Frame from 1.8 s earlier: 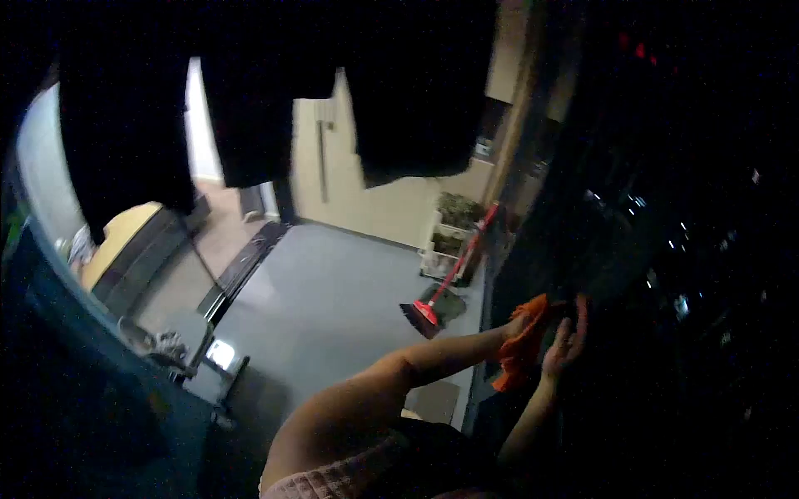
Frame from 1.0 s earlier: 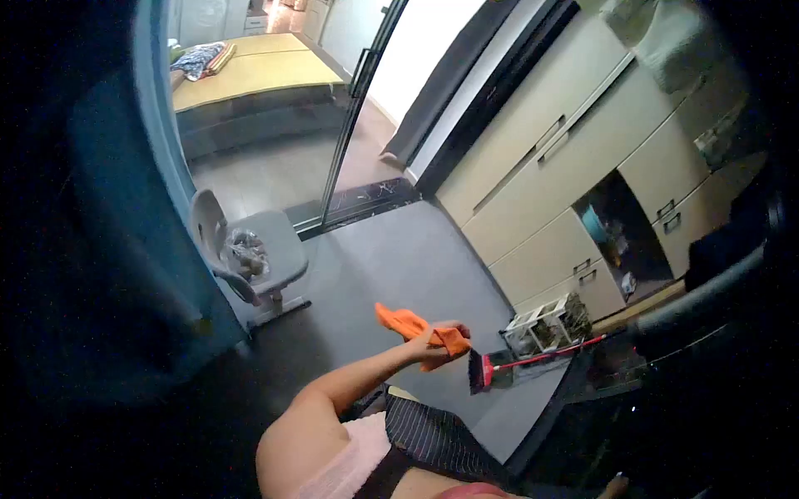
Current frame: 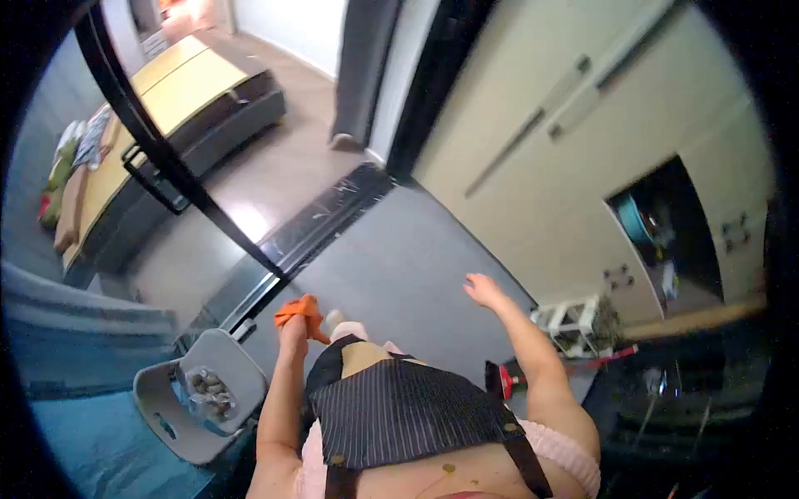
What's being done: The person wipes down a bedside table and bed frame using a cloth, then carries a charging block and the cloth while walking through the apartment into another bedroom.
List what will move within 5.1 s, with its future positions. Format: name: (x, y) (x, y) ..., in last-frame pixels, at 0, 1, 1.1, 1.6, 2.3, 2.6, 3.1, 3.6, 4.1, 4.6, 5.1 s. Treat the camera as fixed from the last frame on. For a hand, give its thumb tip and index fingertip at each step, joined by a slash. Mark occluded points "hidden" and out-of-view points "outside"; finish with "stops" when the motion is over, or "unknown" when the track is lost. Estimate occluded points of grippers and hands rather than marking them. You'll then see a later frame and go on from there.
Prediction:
orange cleaning cloth: (301, 314) (253, 63) (242, 74) (235, 39) (188, 46) (147, 77) (112, 129) (86, 218) (97, 259) (102, 268) (92, 256)
left hand: (308, 300)/(305, 299) (254, 60)/(252, 59) (245, 72)/(242, 71) (241, 37)/(238, 37) (203, 44)/(199, 42) (160, 90)/(156, 92) (102, 162)/(100, 166) (81, 252)/(79, 266) (108, 332)/(113, 341) (112, 337)/(118, 343) (105, 316)/(109, 323)
right hand: (465, 287)/(467, 277) (348, 79)/(349, 80) (315, 61)/(316, 62) (252, 47)/(249, 52) (177, 52)/(175, 58) (139, 83)/(141, 83) (109, 136)/(107, 138) (86, 224)/(85, 225) (98, 265)/(96, 265) (103, 271)/(103, 271) (89, 258)/(90, 263)

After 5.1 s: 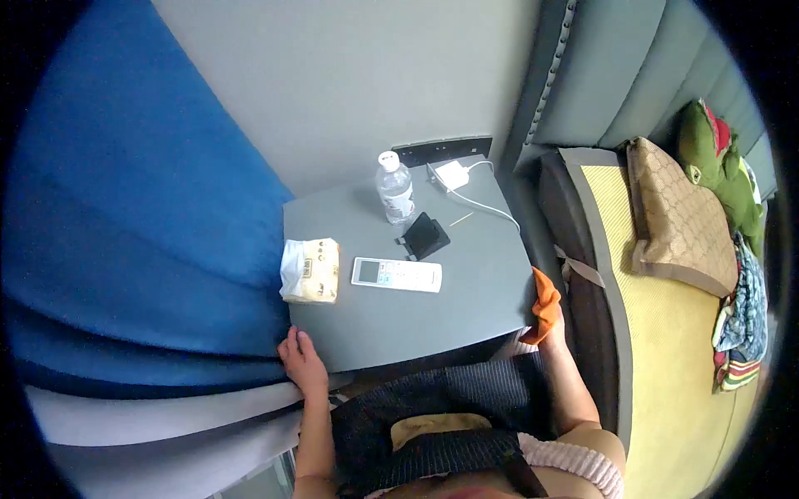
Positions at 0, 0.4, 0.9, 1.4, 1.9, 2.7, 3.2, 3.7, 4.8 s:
orange cleaning cloth: (544, 306) (551, 198) (460, 167) (385, 150) (379, 88) (506, 301) (514, 296) (521, 293) (557, 313)
white charger with cable: (452, 175) (452, 175) (452, 175) (452, 175) (452, 175) (452, 175) (452, 175) (457, 170) (619, 204)
left hand: (301, 335)/(293, 329) (301, 324)/(292, 314) (306, 319)/(295, 312) (307, 322)/(297, 315) (305, 320)/(295, 314) (453, 271)/(455, 247) (476, 220)/(472, 221) (479, 192)/(478, 189) (626, 223)/(628, 182)
right hand: (544, 292)/(537, 277) (552, 185)/(541, 168) (470, 142)/(474, 142) (397, 144)/(399, 145) (417, 73)/(394, 75) (489, 297)/(493, 279) (497, 314)/(500, 293) (497, 310)/(501, 284) (502, 301)/(489, 282)

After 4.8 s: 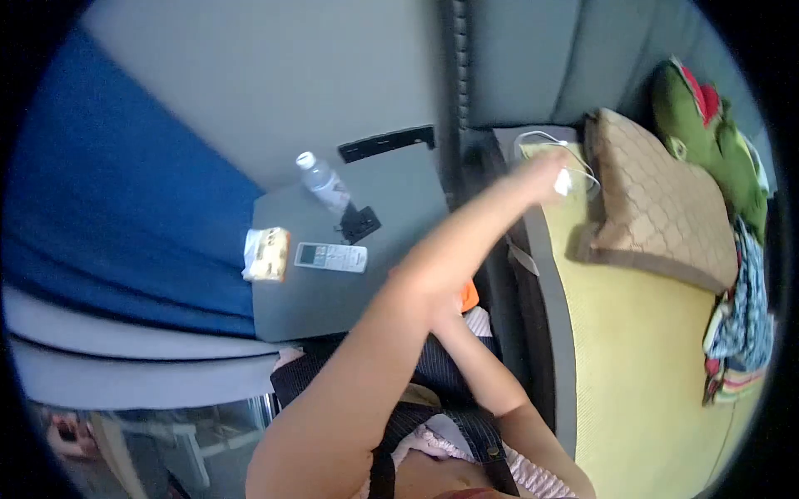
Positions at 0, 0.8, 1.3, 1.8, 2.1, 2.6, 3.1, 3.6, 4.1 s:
orange cleaning cloth: (468, 296) (387, 245) (378, 255) (400, 166) (375, 196) (414, 256) (387, 157) (372, 265) (372, 265)
black phone stand: (358, 225) (358, 225) (373, 265) (296, 306) (299, 306) stops
clear plastic water bottle: (323, 182) (323, 182) (323, 182) (323, 182) (323, 182) (323, 182) (323, 182) (323, 182) (348, 160)
wooden toothpick: hidden (318, 302) (291, 295) (268, 288) stops
left hand: (562, 201)/(565, 155) (322, 318)/(323, 312) (329, 279)/(328, 255) (268, 305)/(272, 289) (271, 301)/(276, 285) stops
right hand: (406, 281)/(403, 263) (364, 224)/(374, 216) (384, 245)/(378, 233) (391, 166)/(407, 146) (375, 207)/(373, 192) (408, 232)/(403, 220) (363, 178)/(366, 158) (367, 237)/(368, 224) (333, 176)/(351, 147)

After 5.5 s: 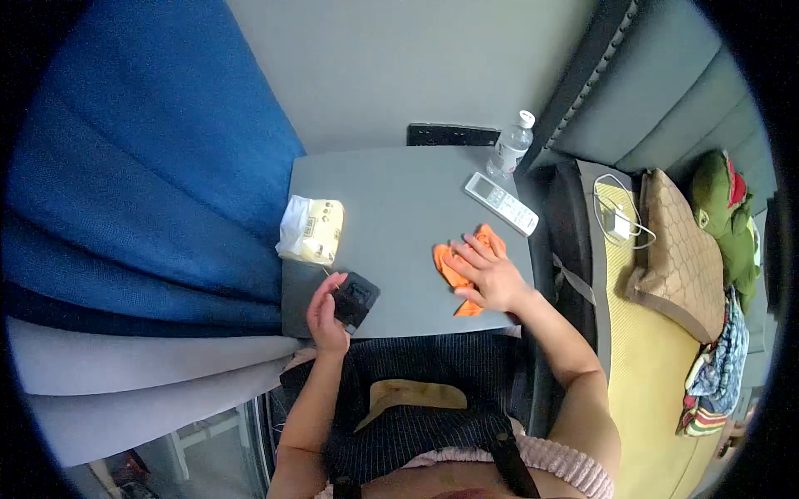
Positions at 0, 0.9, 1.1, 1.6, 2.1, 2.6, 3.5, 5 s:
orange cleaning cloth: (469, 266) (411, 161) (409, 161) (346, 194) (280, 233) (343, 367) (330, 173) (446, 286)
black phone stand: (355, 299) (332, 303) (314, 295) (328, 288) (283, 357) (262, 348) (267, 348) (312, 288)
yellow and white tissue pack: (311, 230) (311, 230) (311, 230) (317, 232) (297, 297) (273, 293) (271, 290) (371, 183)
wooden toothpick: (327, 271) (303, 270) hidden hidden hidden hidden hidden hidden
left hand: (329, 295)/(336, 275) (301, 281)/(313, 278) (290, 266)/(299, 264) (318, 256)/(310, 246) (263, 321)/(264, 314) (237, 314)/(239, 307) (246, 316)/(243, 308) (290, 261)/(288, 249)
right hand: (459, 278)/(454, 244) (401, 164)/(418, 142) (400, 164)/(417, 141) unknown

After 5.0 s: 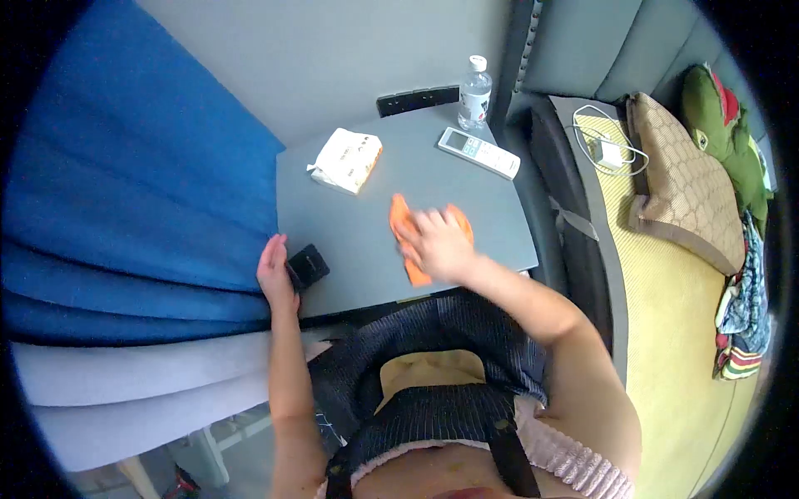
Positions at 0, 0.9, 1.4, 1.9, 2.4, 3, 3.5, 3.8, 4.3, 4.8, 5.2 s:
orange cleaning cloth: (423, 237) (421, 195) (418, 206) (434, 249) (430, 178) (438, 191) (439, 209) (438, 198) (447, 212) (477, 245) (444, 267)
right hand: (406, 239)/(406, 217) (406, 201)/(406, 180) (407, 204)/(405, 185) (420, 246)/(418, 225) (423, 184)/(425, 172) (425, 190)/(428, 179) (429, 200)/(434, 191) (428, 193)/(431, 181) (434, 200)/(436, 191) (460, 242)/(467, 231) (430, 269)/(427, 254)

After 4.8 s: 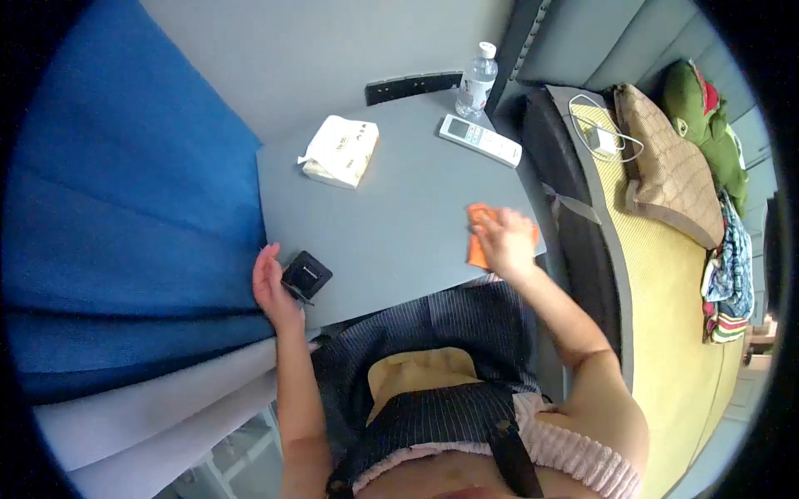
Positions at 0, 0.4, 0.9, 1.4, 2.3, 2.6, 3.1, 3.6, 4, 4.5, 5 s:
orange cleaning cloth: (492, 236) (462, 260) (463, 266) (441, 214) (305, 270) (419, 271) (392, 296) (507, 237) (415, 277) (408, 310) (506, 289)
black phone stand: (306, 276) (307, 277) (308, 277) (295, 287) (287, 332) (275, 342) (277, 335) (273, 338) stops
wooden toothpick: hidden hidden hidden hidden hidden (262, 293) (267, 283) stops
left hand: (272, 261)/(268, 247) (273, 261)/(269, 247) (273, 262)/(271, 248) (266, 269)/(261, 252) (267, 295)/(271, 281) (257, 307)/(257, 289) (263, 301)/(262, 280) (261, 301)/(260, 279) (263, 295)/(262, 270) stops
right hand: (475, 234)/(480, 222) (448, 264)/(444, 248) (448, 261)/(443, 244) (412, 185)/(421, 165) (271, 244)/(281, 235) (405, 259)/(417, 249) (380, 281)/(385, 276) (517, 193)/(530, 191) (387, 271)/(395, 265) (420, 314)/(411, 303) (515, 281)/(514, 269)

